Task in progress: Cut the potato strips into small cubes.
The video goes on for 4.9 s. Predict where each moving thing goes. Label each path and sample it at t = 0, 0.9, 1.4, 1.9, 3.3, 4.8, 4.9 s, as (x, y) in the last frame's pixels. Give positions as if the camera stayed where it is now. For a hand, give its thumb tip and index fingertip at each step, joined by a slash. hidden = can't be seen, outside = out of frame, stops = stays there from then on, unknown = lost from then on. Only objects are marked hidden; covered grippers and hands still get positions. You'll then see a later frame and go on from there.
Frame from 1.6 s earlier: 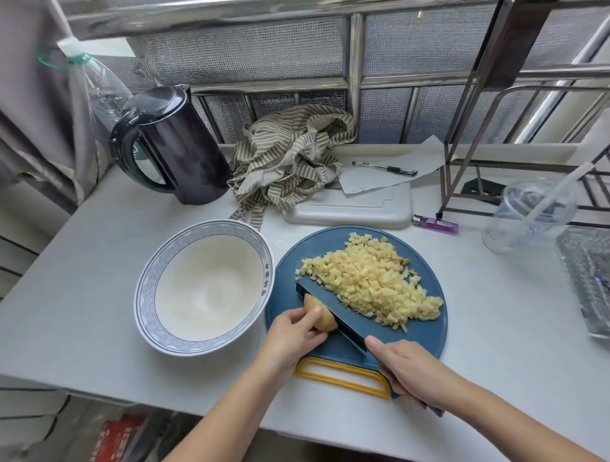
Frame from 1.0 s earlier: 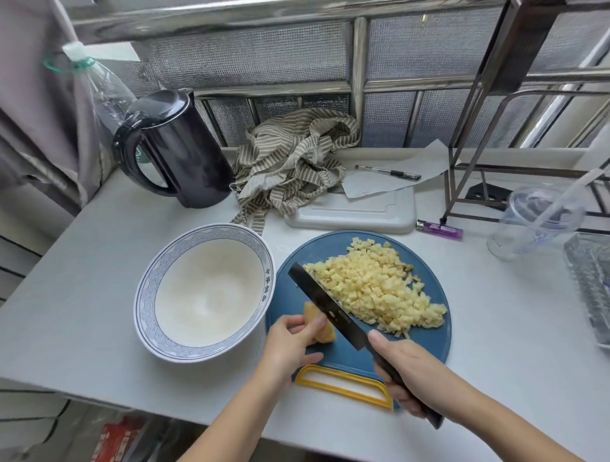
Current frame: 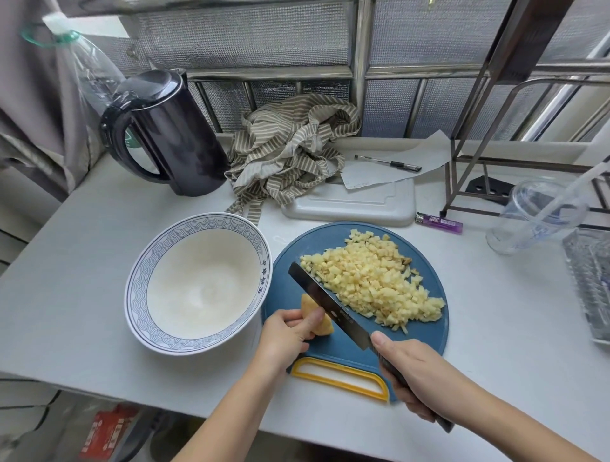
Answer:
black kitchen knife: (355, 331) (352, 326) (342, 321) (352, 337) (347, 329) (327, 331) (331, 335)
left hand: (321, 306)/(308, 310) (320, 306)/(311, 314) (316, 305)/(307, 316) (320, 309)/(306, 314) (324, 305)/(316, 332) (321, 307)/(311, 338) (319, 307)/(312, 339)
right hand: (369, 330)/(396, 380) (363, 319)/(394, 365) (351, 313)/(379, 357) (364, 331)/(391, 381) (357, 323)/(383, 371) (336, 330)/(358, 373) (343, 339)/(365, 382)

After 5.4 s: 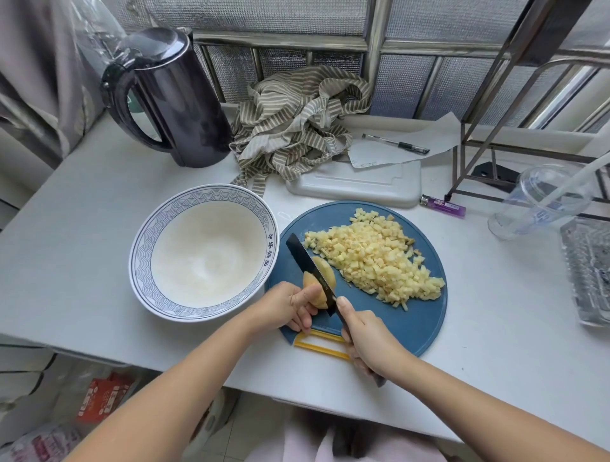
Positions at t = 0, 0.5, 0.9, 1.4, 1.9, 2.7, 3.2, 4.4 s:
black kitchen knife: (328, 295) (350, 295) (351, 299) (345, 296) (332, 294) (332, 305) (326, 309) (378, 294)
left hand: (323, 281)/(317, 314) (323, 276)/(310, 305) (325, 278)/(314, 307) (322, 277)/(310, 306) (320, 277)/(311, 304) (323, 289)/(314, 315) (328, 296)/(314, 317) (332, 312)/(327, 279)
right hand: (338, 294)/(352, 336) (361, 291)/(384, 336) (366, 295)/(387, 341) (356, 292)/(375, 337) (344, 291)/(364, 335) (343, 307)/(363, 351) (338, 308)/(352, 351) (391, 297)/(406, 340)

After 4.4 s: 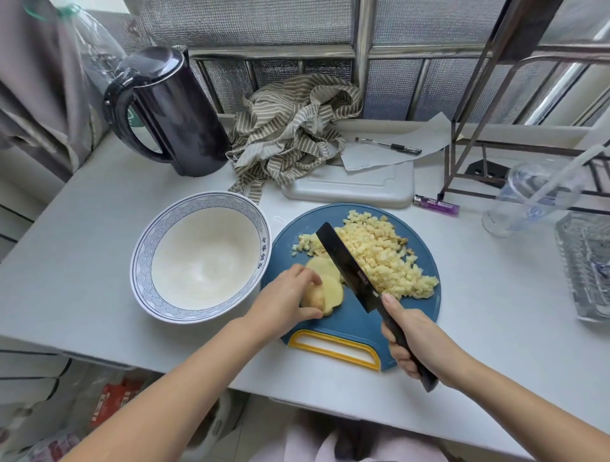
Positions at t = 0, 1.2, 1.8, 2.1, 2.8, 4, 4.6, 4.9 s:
black kitchen knife: (366, 292) (330, 325) (325, 322) (320, 319) (306, 313) (326, 294) (373, 271) (379, 267)
potato chunk with skin: (314, 297) (298, 308) (298, 307) (297, 309) (297, 310) (294, 307) (288, 296) (319, 298)
left hand: (325, 312)/(320, 280) (300, 301)/(307, 320) (302, 299)/(308, 318) (301, 300)/(308, 319) (301, 307)/(311, 321) (302, 292)/(292, 312) (295, 296)/(290, 291) (324, 300)/(330, 283)
right hand: (378, 294)/(395, 337) (347, 331)/(369, 370) (335, 321)/(359, 363) (329, 319)/(353, 360) (317, 311)/(337, 351) (338, 289)/(351, 331) (386, 268)/(394, 312) (393, 264)/(401, 310)

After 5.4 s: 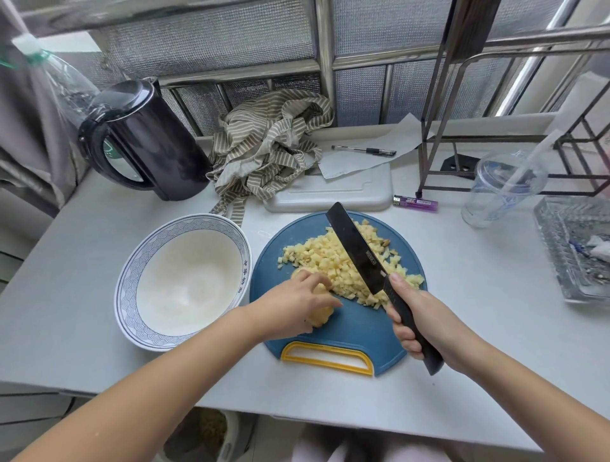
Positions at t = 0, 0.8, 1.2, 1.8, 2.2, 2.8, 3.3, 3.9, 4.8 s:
black kitchen knife: (373, 273) (376, 269) (366, 261) (366, 248) (371, 236) (370, 248) (369, 299) (333, 317) (333, 304)
potato chunk with skin: (318, 307) (304, 314) (290, 319) (295, 298) (303, 292) (304, 309) (291, 309) (300, 317) (300, 314)
left hand: (315, 323)/(343, 299) (305, 326)/(314, 295) (293, 328)/(291, 295) (292, 314)/(306, 283) (300, 302)/(316, 268) (305, 318)/(314, 284) (311, 317)/(280, 290) (314, 333)/(288, 302) (312, 330)/(286, 301)
right hand: (385, 273)/(398, 317) (389, 267)/(401, 314) (380, 260)/(395, 306) (378, 246)/(396, 290) (384, 236)/(400, 277) (383, 246)/(398, 289) (379, 297)/(411, 334) (347, 321)/(381, 351) (347, 305)/(380, 330)

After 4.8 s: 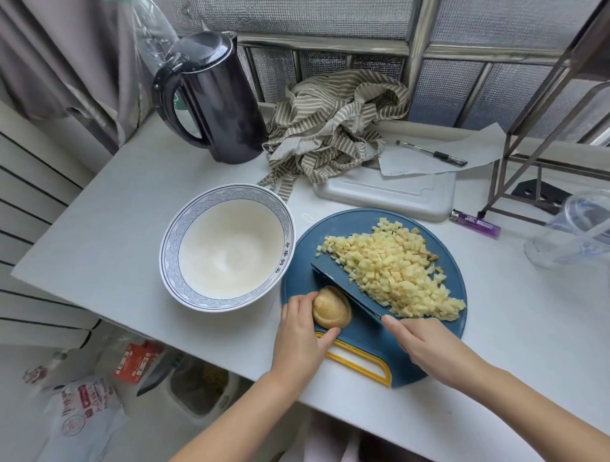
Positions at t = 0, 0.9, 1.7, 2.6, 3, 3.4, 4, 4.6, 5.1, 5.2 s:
black kitchen knife: (368, 309) (367, 318) (365, 320) (366, 331) (363, 333) (359, 327) (356, 319) (359, 325) (351, 318) (348, 314)
left hand: (339, 326)/(319, 291) (356, 320)/(323, 280) (341, 318)/(332, 297) (341, 319)/(330, 308) stops
right hand: (384, 315)/(410, 347) (378, 329)/(401, 369) (375, 333)/(400, 369) (379, 345)/(397, 381) (368, 346)/(388, 376) (366, 336)/(392, 370) (368, 328)/(395, 363) (372, 338)/(400, 371) (357, 323)/(384, 357) (356, 321)/(381, 355)

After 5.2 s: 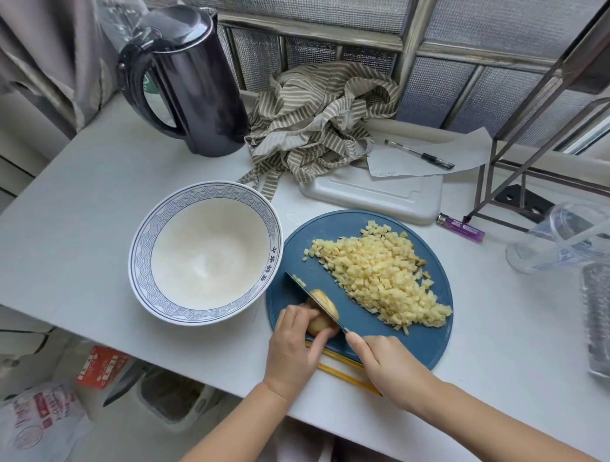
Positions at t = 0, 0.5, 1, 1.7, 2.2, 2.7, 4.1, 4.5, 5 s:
black kitchen knife: (337, 324) (347, 331) (350, 341) (338, 332) (340, 332) (337, 336) (339, 343) (332, 340) (335, 337)
left hand: (330, 327)/(316, 316) (329, 328)/(311, 315) (330, 329)/(313, 317) (329, 327)/(311, 320) (330, 329)/(311, 312) (321, 333)/(308, 316) (319, 330)/(307, 325) (317, 330)/(305, 323) (312, 326)/(307, 319)
right hand: (346, 331)/(372, 366) (362, 345)/(387, 379) (366, 355)/(391, 386) (350, 345)/(377, 375) (353, 335)/(376, 379) (345, 341)/(370, 379) (353, 352)/(377, 391) (341, 342)/(364, 383) (349, 340)/(367, 384)

